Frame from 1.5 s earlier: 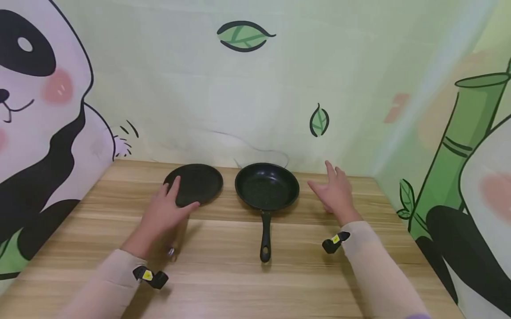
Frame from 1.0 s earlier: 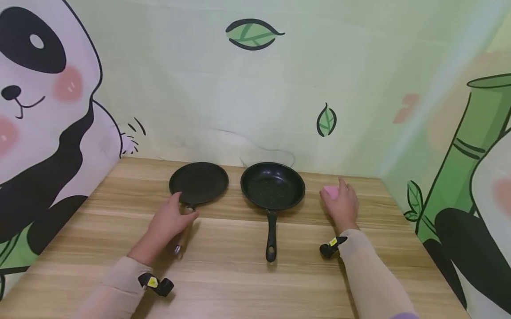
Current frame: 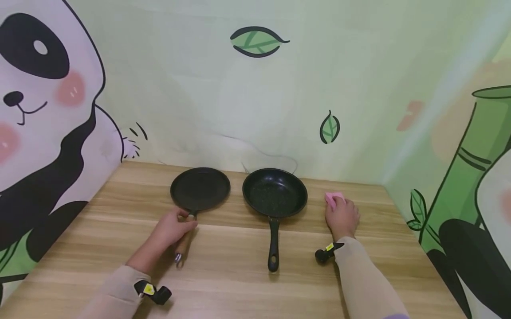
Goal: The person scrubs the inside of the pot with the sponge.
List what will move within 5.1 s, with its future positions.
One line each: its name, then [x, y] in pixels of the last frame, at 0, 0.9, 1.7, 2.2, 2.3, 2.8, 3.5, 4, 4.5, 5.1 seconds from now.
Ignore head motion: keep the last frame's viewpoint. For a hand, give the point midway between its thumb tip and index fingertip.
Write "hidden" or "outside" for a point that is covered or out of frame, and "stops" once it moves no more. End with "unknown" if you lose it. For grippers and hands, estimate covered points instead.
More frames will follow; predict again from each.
pink sponge: [333, 199] [325, 184] [286, 168] [253, 168] [247, 169] [222, 179] [200, 204] [193, 205] [186, 201] [198, 205]
left hand: [195, 214] [193, 216] [186, 222] stops
right hand: [324, 197] [315, 181] [278, 167] [248, 169] [243, 170] [219, 180] [201, 205] [192, 207] [187, 205] [200, 209]

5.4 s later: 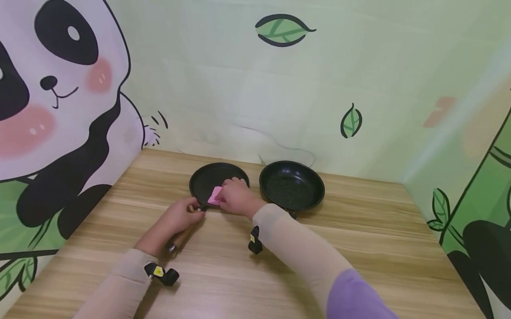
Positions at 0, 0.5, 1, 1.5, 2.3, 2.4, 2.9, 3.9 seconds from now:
pink sponge: [216, 196] [206, 192] [205, 192] [219, 197] [213, 196] [208, 194] [212, 197] [221, 201]
right hand: [218, 198] [207, 196] [207, 196] [222, 200] [214, 198] [209, 197] [217, 201] [222, 198]

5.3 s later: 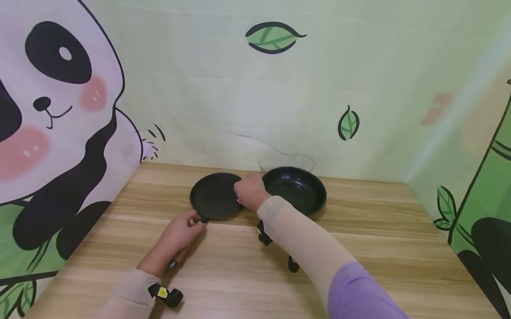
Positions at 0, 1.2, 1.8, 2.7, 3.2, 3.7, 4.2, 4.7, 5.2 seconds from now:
pink sponge: [240, 200] [237, 206] [240, 193] [236, 187] [244, 200] [238, 209] [217, 211] [204, 202] [200, 196]
right hand: [240, 194] [237, 198] [241, 189] [235, 184] [241, 193] [235, 205] [218, 211] [202, 204] [199, 197]

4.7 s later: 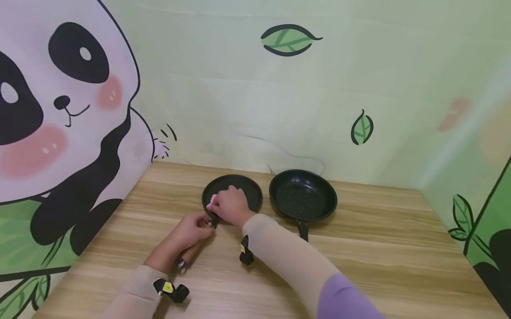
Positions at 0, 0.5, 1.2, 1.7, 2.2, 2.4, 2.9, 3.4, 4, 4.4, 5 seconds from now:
pink sponge: [213, 203] [209, 197] [209, 194] [212, 196] [214, 202] [215, 202] [214, 200] [216, 190] [214, 197] [216, 204] [213, 191]
right hand: [212, 204] [208, 197] [210, 194] [214, 199] [213, 203] [217, 204] [216, 203] [217, 196] [215, 199] [217, 206] [213, 194]

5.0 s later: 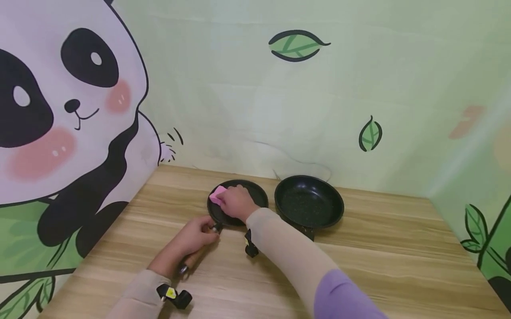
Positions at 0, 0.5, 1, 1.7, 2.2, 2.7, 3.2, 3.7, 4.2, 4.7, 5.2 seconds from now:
pink sponge: [218, 195] [221, 191] [217, 202] [217, 198] [219, 197] [227, 189] [243, 188] [254, 191] [257, 200] [255, 217] [240, 220]
right hand: [217, 198] [220, 194] [219, 202] [220, 199] [221, 195] [230, 188] [245, 185] [251, 188] [254, 197] [255, 211] [241, 216]

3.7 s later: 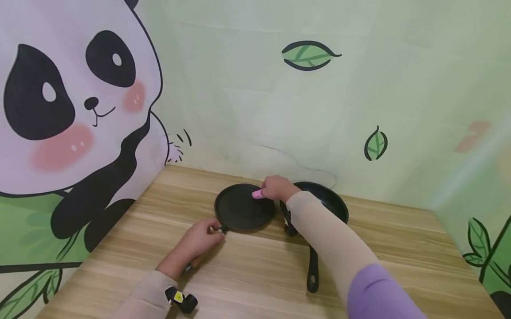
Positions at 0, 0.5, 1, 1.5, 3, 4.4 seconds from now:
pink sponge: [259, 194] [262, 203] [260, 220] [245, 222] [228, 213] [238, 193]
right hand: [256, 191] [259, 200] [260, 214] [246, 219] [229, 215] [241, 193]

